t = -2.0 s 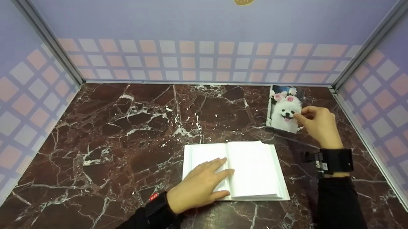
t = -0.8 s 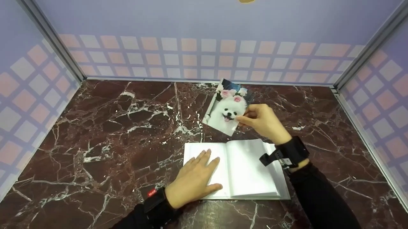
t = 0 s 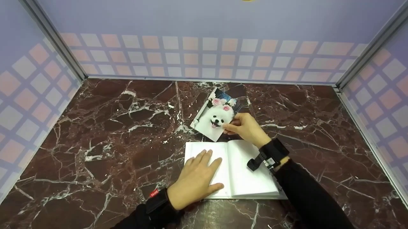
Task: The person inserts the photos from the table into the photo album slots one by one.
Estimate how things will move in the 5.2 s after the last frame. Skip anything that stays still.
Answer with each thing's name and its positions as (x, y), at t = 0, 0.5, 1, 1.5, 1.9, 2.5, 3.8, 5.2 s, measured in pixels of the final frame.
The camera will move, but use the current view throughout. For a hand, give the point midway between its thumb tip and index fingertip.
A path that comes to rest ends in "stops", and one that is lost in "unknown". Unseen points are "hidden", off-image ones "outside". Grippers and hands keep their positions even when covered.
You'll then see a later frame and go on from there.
white dog photo: (215, 115) (211, 117) (213, 122) (214, 127) (213, 130) (211, 136) (209, 146) (209, 152)
right hand: (223, 124) (221, 126) (223, 130) (225, 133) (223, 134) (221, 129) (216, 129) (216, 132)

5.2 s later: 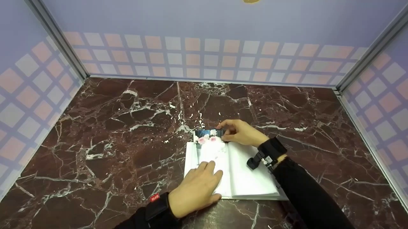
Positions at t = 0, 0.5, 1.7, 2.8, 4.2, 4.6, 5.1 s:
white dog photo: (210, 152) (210, 154) (210, 159) (209, 162) (188, 160) stops
white photo album: (233, 170) (233, 170) (233, 170) (233, 170) (211, 165) stops
left hand: (216, 185) (216, 184) (216, 185) (216, 186) (194, 177) (180, 153) (173, 142)
right hand: (217, 132) (217, 134) (217, 138) (217, 143) (236, 166) (237, 170) (238, 171)

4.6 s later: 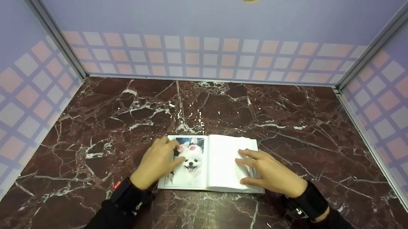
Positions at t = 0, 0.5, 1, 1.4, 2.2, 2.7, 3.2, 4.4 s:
white dog photo: (187, 162) (187, 162) (187, 162) (187, 162) (186, 158) (183, 157) (179, 153) hidden
white photo album: (210, 163) (210, 163) (210, 163) (210, 162) (210, 162) (206, 161) (201, 159) (225, 160)
left hand: (180, 152) (173, 141) (173, 142) (173, 140) (173, 140) (171, 138) (168, 132) (223, 156)
right hand: (237, 169) (237, 169) (236, 169) (237, 168) (237, 169) (242, 163) (241, 165) (245, 163)

